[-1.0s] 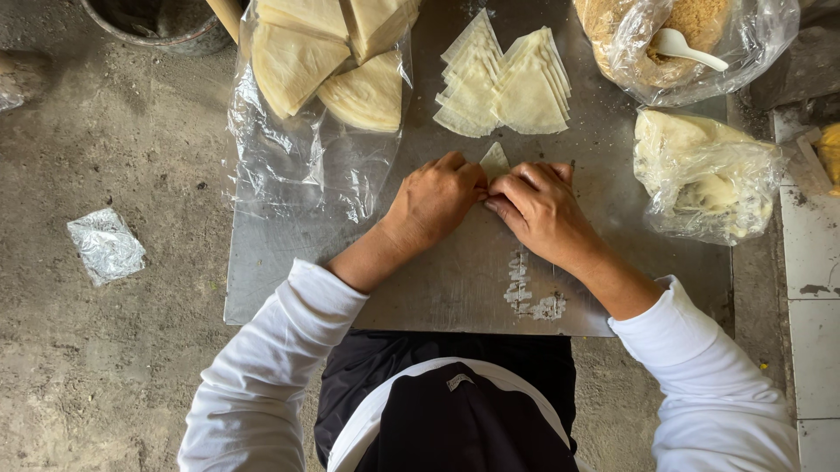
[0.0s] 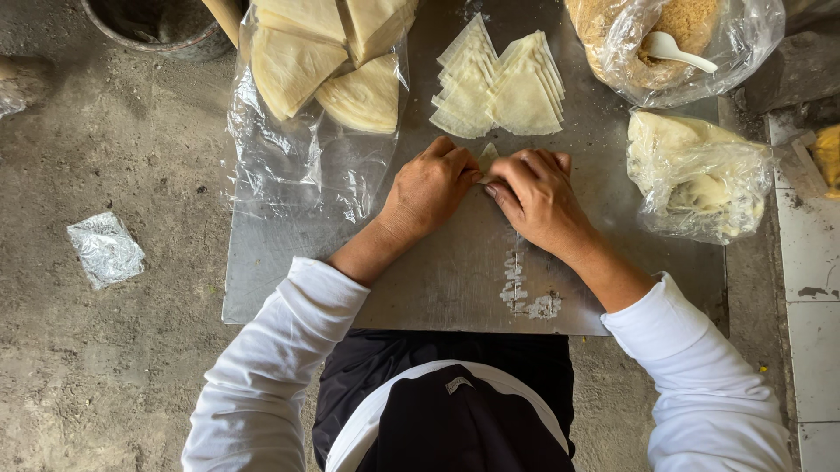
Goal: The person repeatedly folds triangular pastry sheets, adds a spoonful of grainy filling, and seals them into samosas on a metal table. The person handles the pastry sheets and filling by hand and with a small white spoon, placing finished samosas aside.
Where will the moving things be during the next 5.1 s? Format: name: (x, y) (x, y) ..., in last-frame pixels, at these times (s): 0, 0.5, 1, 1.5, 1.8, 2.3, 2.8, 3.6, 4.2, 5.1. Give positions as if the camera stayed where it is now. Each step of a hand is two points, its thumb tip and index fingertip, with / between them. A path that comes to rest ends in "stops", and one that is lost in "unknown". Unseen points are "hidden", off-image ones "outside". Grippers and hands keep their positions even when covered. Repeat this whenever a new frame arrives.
rolled triangular pastry sheet: (487, 165) (489, 163) (490, 158) (485, 164) (494, 161) (732, 234) hidden hidden hidden hidden
flat triangular pastry sheet: (528, 105) (528, 105) (528, 105) (528, 105) (528, 105) (528, 105) (528, 105) (528, 105) (518, 90) (594, 28)
left hand: (478, 174)/(471, 167) (475, 166)/(475, 160) (478, 164)/(472, 152) (465, 169)/(474, 146) (465, 165)/(475, 148) (436, 148)/(430, 128) (444, 153)/(436, 125) (446, 162)/(439, 136) (448, 169)/(441, 143) (469, 180)/(470, 160)
right hand: (489, 186)/(494, 175) (497, 179)/(502, 170) (497, 174)/(500, 160) (488, 192)/(492, 149) (491, 179)/(496, 145) (727, 250)/(737, 241) (632, 309)/(630, 312) (563, 204)/(579, 179) (528, 95)/(530, 96) outside

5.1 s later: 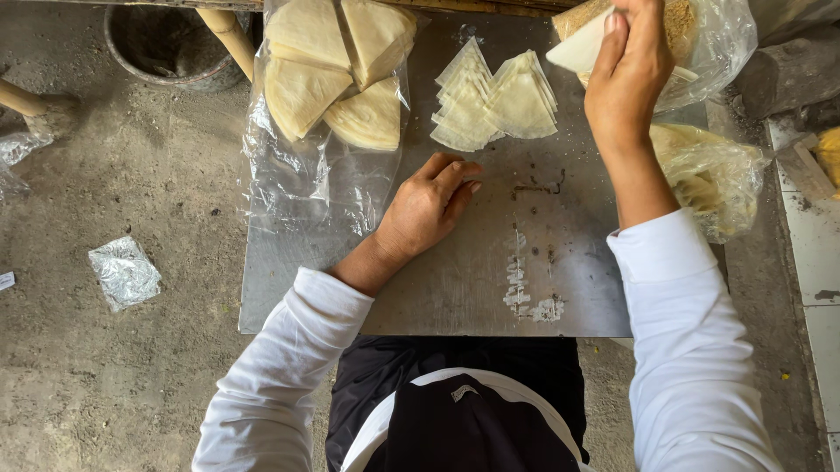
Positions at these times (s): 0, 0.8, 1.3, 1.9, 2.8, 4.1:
flat triangular pastry sheet: (581, 47) (498, 179) (508, 189) (509, 189) (500, 191) (500, 191)
small white plastic spoon: (659, 66) (659, 66) (659, 62) (665, 67) (524, 189) (532, 178)
left hand: (474, 187)/(474, 169) (478, 191)/(467, 175) (483, 199)/(474, 186) (483, 198)/(476, 176) (468, 195)/(460, 179) (471, 196)/(469, 179)
right hand: (622, 20)/(619, 3) (503, 194)/(505, 175) (671, 81)/(677, 76) (694, 75)/(687, 80) (560, 192)/(557, 189) (562, 194)/(568, 190)

